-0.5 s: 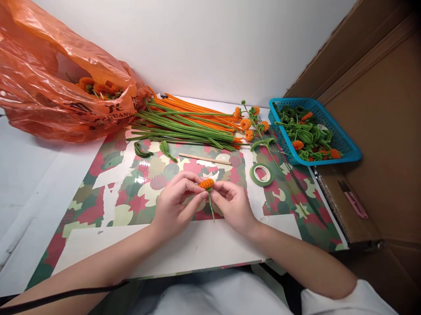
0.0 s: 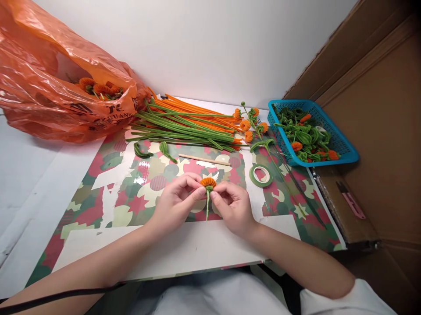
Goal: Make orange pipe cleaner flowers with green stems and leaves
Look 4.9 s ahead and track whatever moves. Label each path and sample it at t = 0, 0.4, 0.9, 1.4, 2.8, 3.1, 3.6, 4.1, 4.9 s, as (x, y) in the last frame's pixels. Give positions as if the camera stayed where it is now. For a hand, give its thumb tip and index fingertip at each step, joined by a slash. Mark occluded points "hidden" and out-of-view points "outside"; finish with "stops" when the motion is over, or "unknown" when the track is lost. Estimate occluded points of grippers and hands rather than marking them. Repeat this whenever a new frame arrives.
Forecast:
orange pipe cleaner flower with short green stem: (209, 186) (207, 185) (207, 185) (205, 192) (207, 195) (206, 194) (205, 198) (73, 76) hidden
left hand: (206, 187)/(201, 195) (205, 185)/(201, 191) (203, 183)/(200, 186) (205, 183)/(202, 186) (207, 200)/(213, 195) (207, 198)/(212, 193) (207, 200)/(212, 197) (85, 89)/(84, 81) (68, 61)/(88, 76)
right hand: (211, 194)/(212, 200) (211, 192)/(211, 199) (216, 188)/(215, 190) (212, 191)/(214, 194) (213, 196)/(218, 202) (209, 193)/(211, 195) (208, 191)/(212, 198) (212, 182)/(209, 176) (207, 189)/(206, 186)

